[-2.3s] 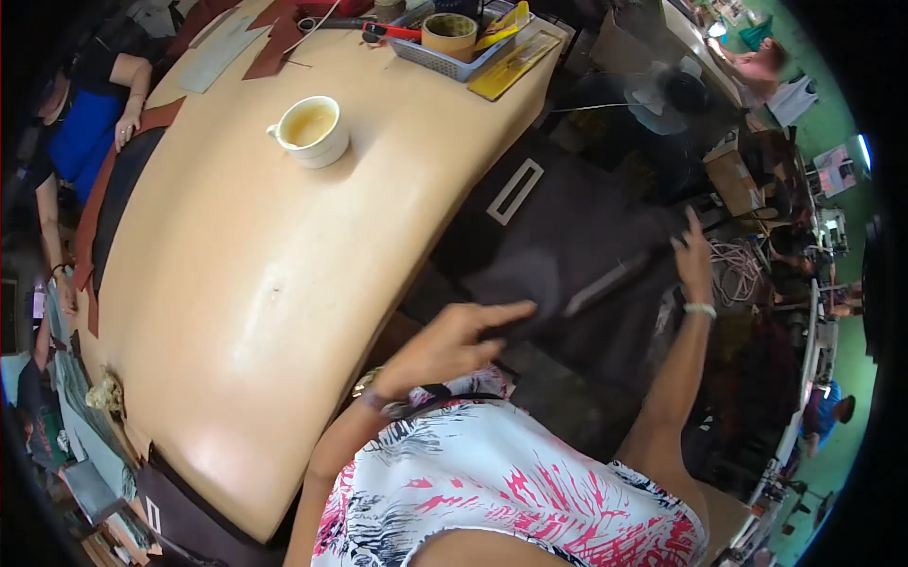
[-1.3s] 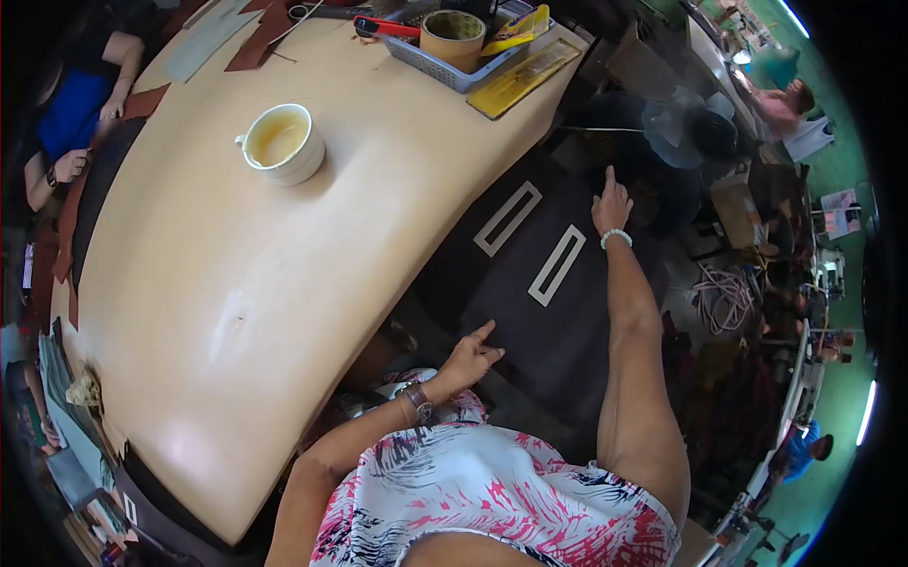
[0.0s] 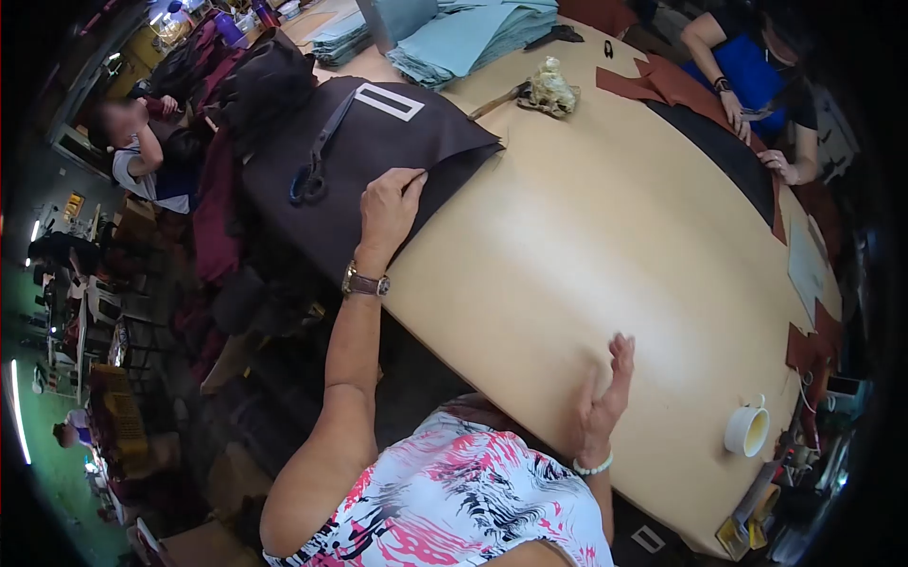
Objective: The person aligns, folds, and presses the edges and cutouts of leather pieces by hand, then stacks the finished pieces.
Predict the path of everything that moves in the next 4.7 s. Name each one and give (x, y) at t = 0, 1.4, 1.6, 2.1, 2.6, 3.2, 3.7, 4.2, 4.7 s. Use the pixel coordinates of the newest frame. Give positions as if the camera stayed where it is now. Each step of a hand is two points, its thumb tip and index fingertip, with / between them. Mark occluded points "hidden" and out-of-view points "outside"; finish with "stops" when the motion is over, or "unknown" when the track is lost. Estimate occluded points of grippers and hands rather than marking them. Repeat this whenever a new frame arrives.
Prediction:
dark brown leather piece with cream-framed slot: (362, 170) (534, 289) (585, 349) (627, 402) (624, 414) (647, 421) (650, 413) (645, 411) (640, 409)
left hand: (421, 177)/(419, 172) (343, 131)/(333, 107) (537, 178)/(537, 129) (606, 387)/(634, 341) (613, 411)/(640, 362) (630, 373)/(656, 331) (625, 372)/(653, 331) (612, 386)/(650, 333) (611, 383)/(651, 335)
right hand: (596, 375)/(628, 341) (669, 329)/(714, 302) (698, 397)/(741, 374) (675, 477)/(702, 490) (691, 472)/(725, 476) (737, 461)/(763, 460) (762, 430)/(771, 434) (701, 458)/(710, 426) (683, 431)/(701, 404)

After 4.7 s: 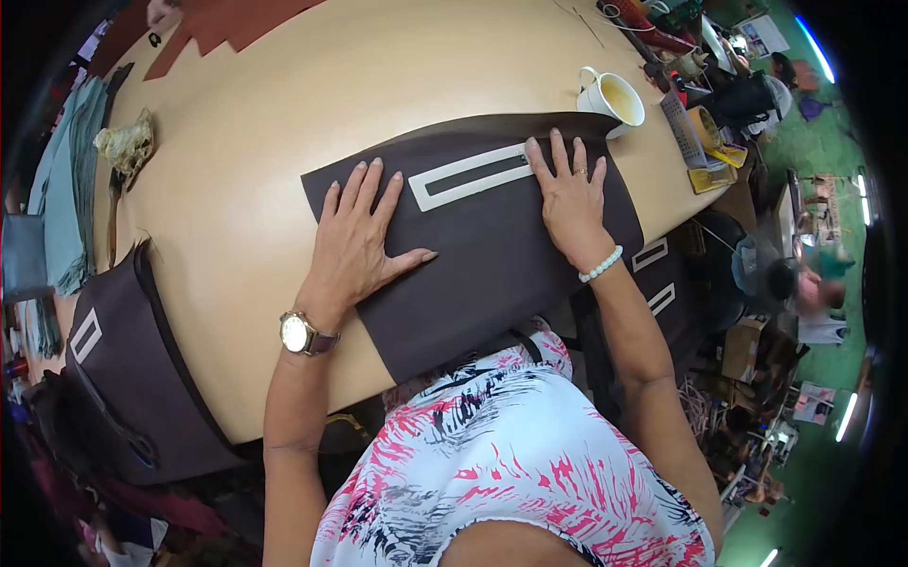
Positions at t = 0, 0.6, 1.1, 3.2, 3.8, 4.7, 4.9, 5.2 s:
dark brown leather piece with cream-framed slot: (480, 234) (476, 233) (474, 238) (306, 12) (437, 254) (412, 200) (409, 201) (405, 185)
right hand: (551, 183)/(535, 144) (558, 180)/(533, 135) (497, 201)/(473, 155) unknown

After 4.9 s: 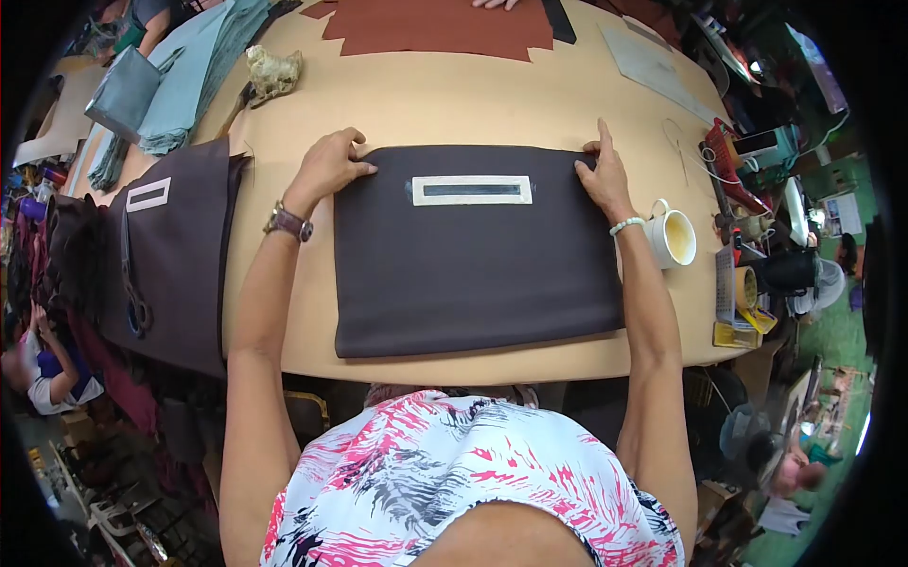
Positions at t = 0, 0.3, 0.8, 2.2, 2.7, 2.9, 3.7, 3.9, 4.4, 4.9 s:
dark brown leather piece with cream-framed slot: (475, 248) (479, 235) (484, 227) (505, 228) (531, 234) (619, 290) (615, 509) (613, 488) (615, 481) hidden
left hand: (370, 168)/(359, 142) (372, 149)/(362, 137) (478, 364)/(485, 307) (353, 193)/(336, 153) (365, 167)/(375, 134) (418, 205)/(440, 170) (592, 509)/(603, 507) (574, 488)/(585, 476) (577, 482)/(576, 472) (629, 444)/(632, 429)
right hand: (583, 162)/(600, 121) (585, 151)/(590, 113) (472, 345)/(492, 283) (588, 180)/(640, 176) (608, 165)/(645, 147) (672, 253)/(721, 251) (674, 525)/(692, 514) (682, 476)/(701, 465) (669, 445)/(689, 444) (702, 416)/(723, 431)

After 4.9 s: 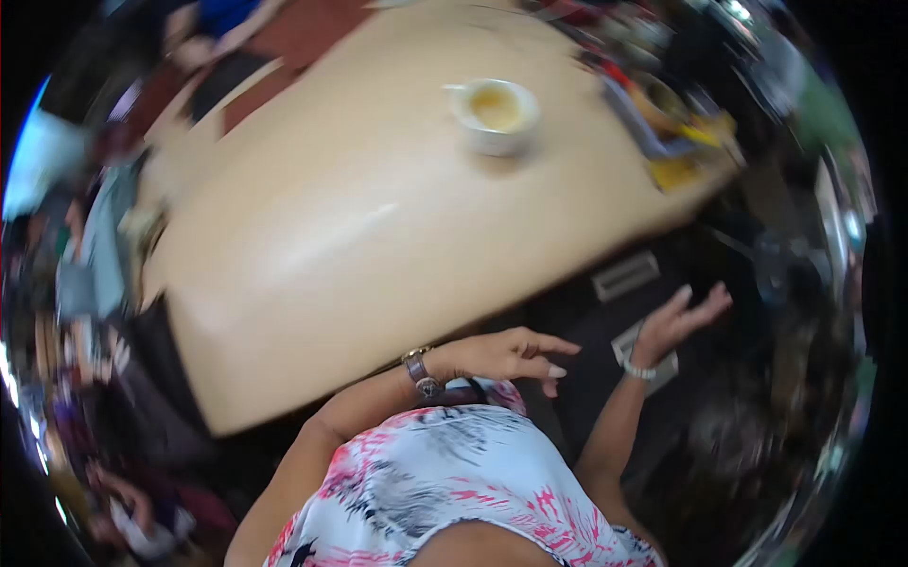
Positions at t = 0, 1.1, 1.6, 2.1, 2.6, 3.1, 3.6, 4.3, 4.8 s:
dark brown leather piece with cream-framed slot: (153, 383) (134, 401) (146, 395) (168, 363) (226, 358) (219, 347) (336, 277) (304, 299) (344, 298)
left hand: (559, 377)/(576, 351) (145, 370)/(143, 367) (139, 400)/(129, 400) (129, 357)/(115, 352) (153, 384)/(132, 390) (140, 392)/(130, 394) (186, 291)/(162, 270) (231, 290)/(212, 262) (258, 295)/(240, 267)
right hand: (686, 287)/(728, 294) (174, 368)/(138, 327) (146, 344)/(137, 305) (208, 298)/(219, 246) (268, 295)/(275, 246) (262, 293)/(272, 241) (394, 153)/(411, 91) (438, 204)/(462, 151) (463, 136)/(495, 100)

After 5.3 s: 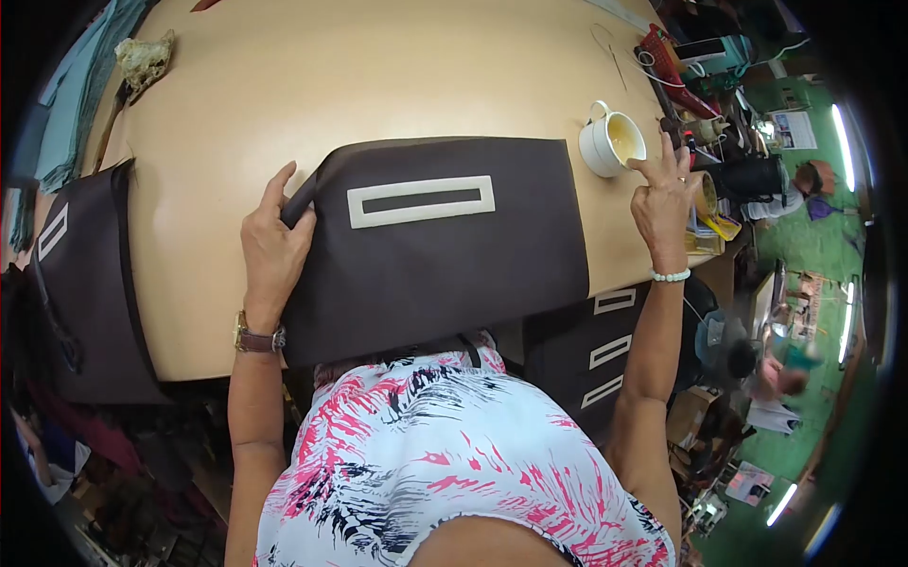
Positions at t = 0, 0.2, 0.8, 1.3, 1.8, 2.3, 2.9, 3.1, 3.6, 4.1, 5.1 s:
dark brown leather piece with cream-framed slot: (433, 252) (431, 252) (425, 252) (412, 249) (409, 250) (401, 254) (411, 256) (417, 254) (388, 164) outside (379, 188)
left hand: (304, 205)/(292, 162) (306, 207)/(292, 166) (307, 214)/(291, 170) (273, 198)/(249, 156) (264, 207)/(238, 163) (261, 212)/(236, 165) (297, 339)/(261, 283) (293, 346)/(286, 305) (206, 35)/(221, 20) unknown
right hand: (650, 183)/(638, 158) (636, 194)/(620, 166) (501, 226)/(489, 177) (502, 220)/(502, 170) (478, 233)/(463, 179) (399, 242)/(378, 190) (517, 237)/(541, 177) (574, 281)/(611, 258) outside unknown

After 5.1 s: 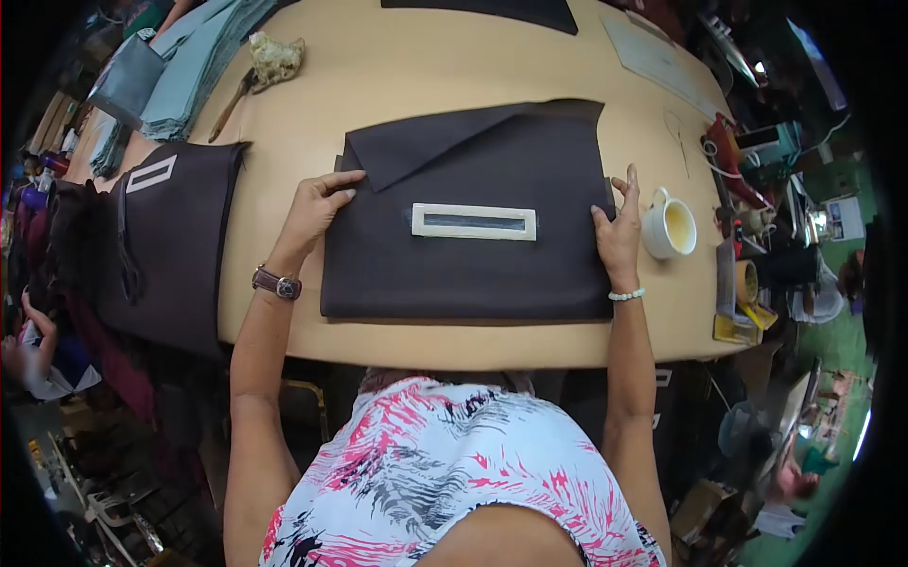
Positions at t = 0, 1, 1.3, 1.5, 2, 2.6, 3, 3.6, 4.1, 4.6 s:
dark brown leather piece with cream-framed slot: (468, 234) (469, 168) (466, 167) (477, 175) (474, 187) (475, 178) (468, 177) (471, 176) (510, 145) (643, 419)
left hand: (351, 193)/(363, 176) (363, 97)/(364, 83) (399, 137)/(392, 95) (457, 292)/(457, 239) (335, 279)/(318, 243) (360, 133)/(333, 128) (369, 125)/(351, 111) (357, 112)/(335, 93) (376, 93)/(385, 54) (595, 437)/(634, 437)
right hand: (598, 207)/(634, 167) (582, 117)/(610, 83) (564, 122)/(600, 86) (446, 282)/(477, 221) (592, 271)/(633, 248) (582, 124)/(635, 107) (577, 141)/(620, 124) (592, 136)/(631, 133) (648, 102)/(689, 90) (711, 471)/(732, 468)

